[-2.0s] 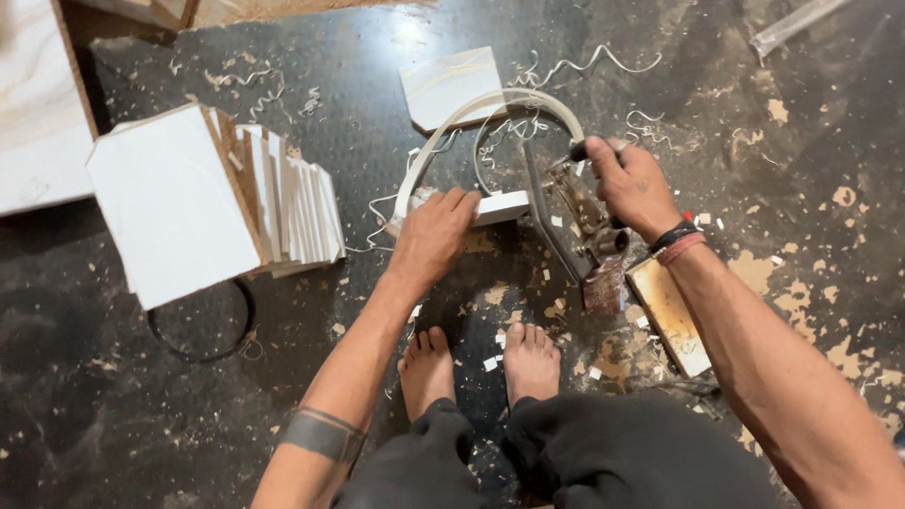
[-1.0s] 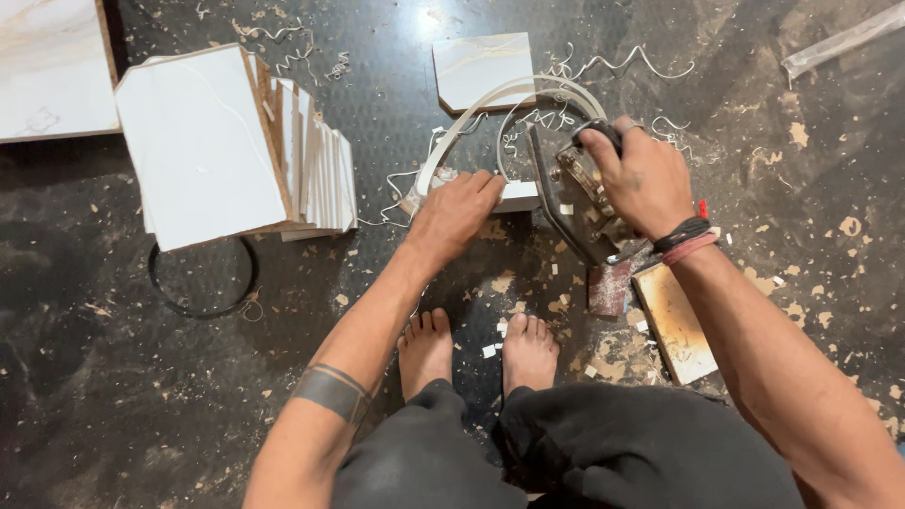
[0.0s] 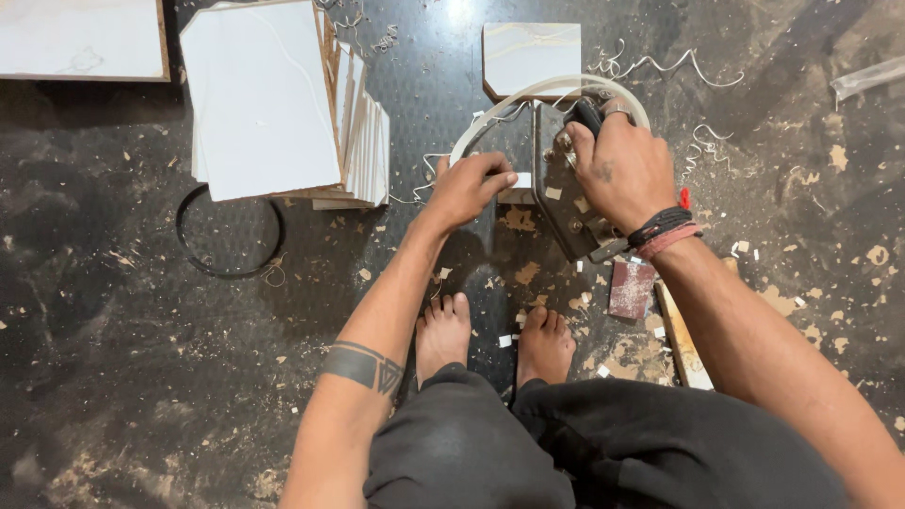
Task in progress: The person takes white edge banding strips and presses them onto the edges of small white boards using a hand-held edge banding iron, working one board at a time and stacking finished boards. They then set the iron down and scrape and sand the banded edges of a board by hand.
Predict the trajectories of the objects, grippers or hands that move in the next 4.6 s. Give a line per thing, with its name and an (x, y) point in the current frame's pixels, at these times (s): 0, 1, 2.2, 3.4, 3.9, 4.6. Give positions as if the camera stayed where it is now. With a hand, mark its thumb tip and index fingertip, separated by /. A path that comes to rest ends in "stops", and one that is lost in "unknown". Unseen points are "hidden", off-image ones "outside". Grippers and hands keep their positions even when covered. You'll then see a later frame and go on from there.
metal iron with black handle: (573, 184) (565, 183) (634, 192) (717, 297) (730, 300) (730, 300)
coiled white edge banding strip: (549, 96) (460, 134) (509, 138) stops
small white board: (516, 187) (512, 189) (543, 186) (557, 195) (547, 189) (555, 171)
left hand: (518, 172)/(511, 178) (444, 241)/(449, 227) (509, 197)/(518, 171) (523, 198)/(520, 178) (529, 202)/(526, 181) (518, 188)/(521, 154)
right hand: (573, 125)/(605, 133) (562, 123)/(595, 123) (655, 130)/(651, 144) (712, 251)/(730, 251) (573, 135)/(553, 137) (587, 94)/(574, 88)

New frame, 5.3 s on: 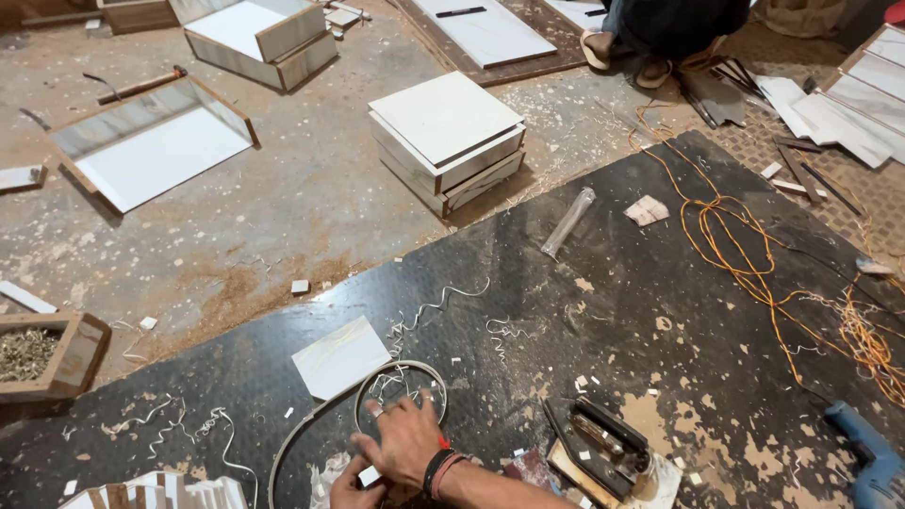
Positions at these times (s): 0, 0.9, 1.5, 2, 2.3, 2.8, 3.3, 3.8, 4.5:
small white board: (371, 476) (416, 459) (414, 467) (428, 478) (414, 453) (383, 405) (376, 414) (413, 401) (330, 411)
left hand: (393, 466)/(389, 436) (409, 474)/(398, 462) (415, 483)/(410, 460) (406, 505)/(401, 472) (379, 487)/(365, 453) (353, 437)/(345, 407) (392, 447)/(374, 424) (415, 443)/(393, 417) (344, 445)/(315, 422)
right hand: (344, 432)/(365, 388) (325, 474)/(334, 438) (407, 370)/(389, 401) (456, 392)/(437, 419) (426, 437)/(426, 406) (447, 361)/(396, 365) (477, 343)/(425, 345) (470, 360)/(420, 352) (451, 369)/(395, 365)

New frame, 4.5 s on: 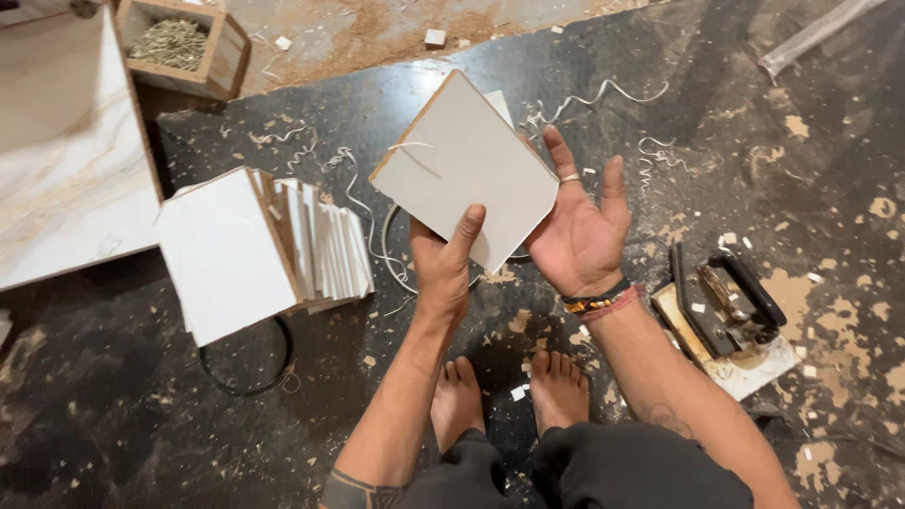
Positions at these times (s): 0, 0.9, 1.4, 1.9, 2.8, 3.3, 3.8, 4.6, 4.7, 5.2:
coiled white edge banding strip: (393, 247) (393, 247) (469, 221) (440, 268) (457, 171) (409, 104) (409, 116) (427, 141) (425, 144) (430, 148)
small white board: (464, 170) (225, 247) (215, 258) stops
small white marbled board: (498, 107) (498, 107) (498, 107) (459, 122) (512, 98) (452, 221) (489, 203) (497, 226) (495, 229) (501, 233)
left hand: (475, 206)/(445, 178) (169, 252)/(143, 237) (452, 310)/(452, 286) (416, 319)/(405, 308) (386, 128)/(389, 121) (366, 109)/(375, 103) (444, 223)/(442, 195) (500, 258)/(502, 231) (497, 258)/(494, 232) (489, 260)/(479, 243)
right hand: (624, 160)/(550, 138) (592, 177)/(566, 185) (502, 284)/(495, 263) (502, 180)/(498, 134) (540, 112)/(549, 103) (525, 279)/(517, 255) (552, 215)/(538, 199) (522, 251)/(522, 232) (524, 255)/(526, 236) (548, 250)/(546, 232)

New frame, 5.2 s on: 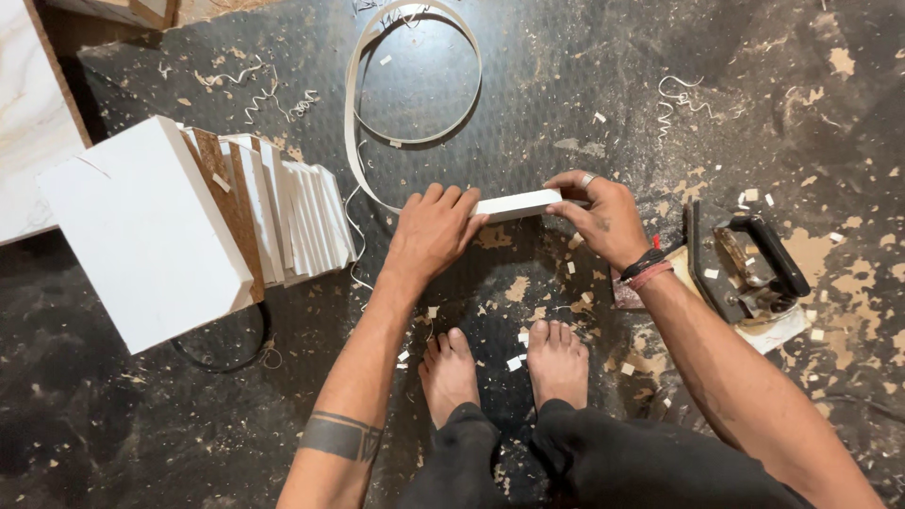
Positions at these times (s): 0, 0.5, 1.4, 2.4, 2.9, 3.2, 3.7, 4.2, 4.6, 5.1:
metal iron with black handle: (744, 264) (744, 264) (744, 264) (604, 195) (528, 201) (501, 205) (548, 191) (495, 209) (465, 215) (462, 219)
coiled white edge banding strip: (413, 85) (415, 90) (420, 95) (417, 100) (413, 97) (410, 103) (413, 103) (412, 106) (414, 115) (419, 119)
small white marbled board: (512, 209) (513, 206) (518, 197) (514, 199) (485, 208) (461, 215) (475, 211) (464, 214) (440, 222) (453, 218)
left hand: (484, 218)/(473, 198) (482, 212)/(490, 180) (492, 207)/(490, 192) (496, 208)/(494, 193) (484, 213)/(480, 189) (455, 222)/(450, 206) (460, 218)/(452, 210) (460, 218)/(452, 206) (437, 218)/(431, 214) (446, 213)/(434, 211)
right hand: (550, 205)/(549, 185) (549, 199)/(547, 181) (589, 184)/(590, 162) (607, 130)/(627, 137) (516, 135)/(547, 137) (485, 142)/(516, 137) (542, 137)/(567, 131) (487, 152)/(512, 137) (456, 158)/(483, 138) (457, 158)/(484, 139)

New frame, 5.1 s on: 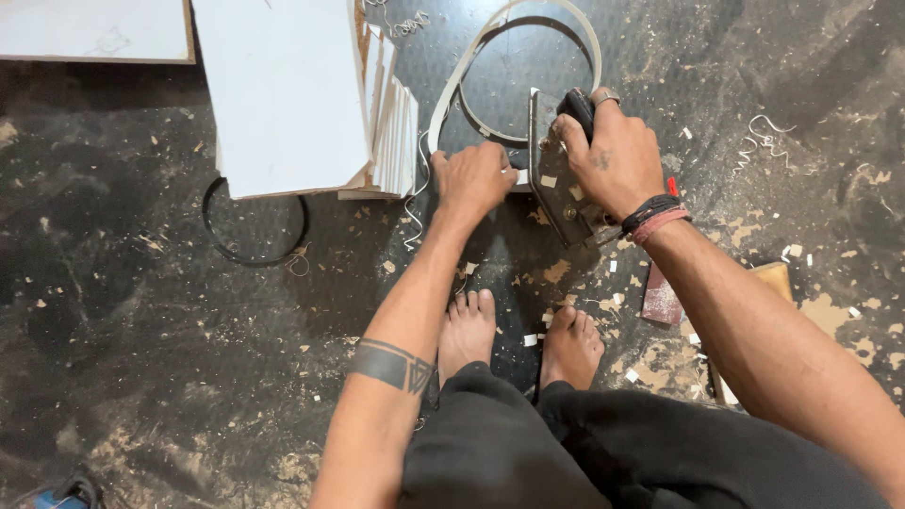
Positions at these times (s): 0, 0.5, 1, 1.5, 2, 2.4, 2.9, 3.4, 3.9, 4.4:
metal iron with black handle: (568, 173) (566, 173) (565, 171) (566, 172) (590, 176) (632, 177) (682, 187) (754, 311) (781, 313) (781, 313)
coiled white edge banding strip: (520, 73) (515, 74) (516, 76) (514, 79) (520, 83) (523, 87) (538, 87) (546, 91) (538, 88) (529, 90)
small white marbled board: (520, 181) (520, 179) (518, 179) (517, 180) (536, 181) (556, 183) (571, 186) (575, 183) (554, 183) (546, 187)
left hand: (513, 175)/(500, 170) (509, 172)/(500, 171) (508, 171)/(495, 173) (513, 176)/(510, 168) (527, 187)/(522, 177) (520, 189)/(541, 173) (536, 187)/(535, 179) (535, 184)/(534, 176) (524, 187)/(525, 174) (528, 192)/(536, 180)
right hand: (563, 118)/(590, 110) (562, 118)/(589, 112) (559, 119)/(585, 112) (558, 121)/(585, 113) (586, 126)/(611, 113) (633, 129)/(662, 112) (678, 157)/(692, 154) (751, 280)/(754, 279) (582, 181)/(592, 167) (544, 157)/(559, 166)

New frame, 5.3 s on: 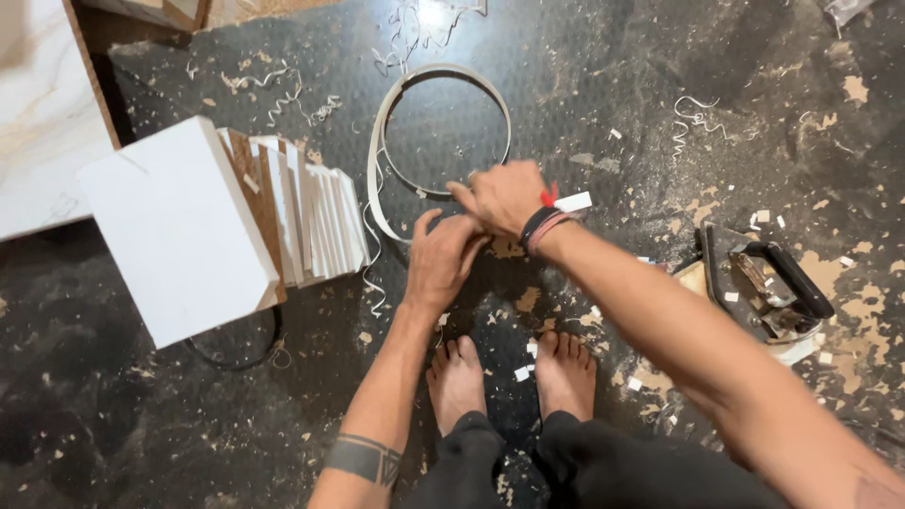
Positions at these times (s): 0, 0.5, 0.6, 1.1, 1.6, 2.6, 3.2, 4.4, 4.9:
small white marbled board: (520, 218) (521, 223) (522, 223) (539, 225) (522, 219) (532, 214) (534, 212) (522, 211) (486, 223)
left hand: (484, 239)/(480, 228) (487, 238)/(482, 230) (498, 240)/(485, 228) (535, 193)/(522, 188) (506, 176)/(493, 190) (503, 174)/(488, 191) (503, 172)/(489, 192) (495, 174)/(486, 188) (466, 239)/(460, 203)
right hand: (453, 180)/(488, 193) (535, 151)/(553, 177) (538, 147)/(551, 176) (542, 149)/(544, 169) (534, 156)/(545, 169) (600, 142)/(578, 162) (588, 205)/(594, 210) (547, 150)/(558, 163) (484, 231)/(494, 194)

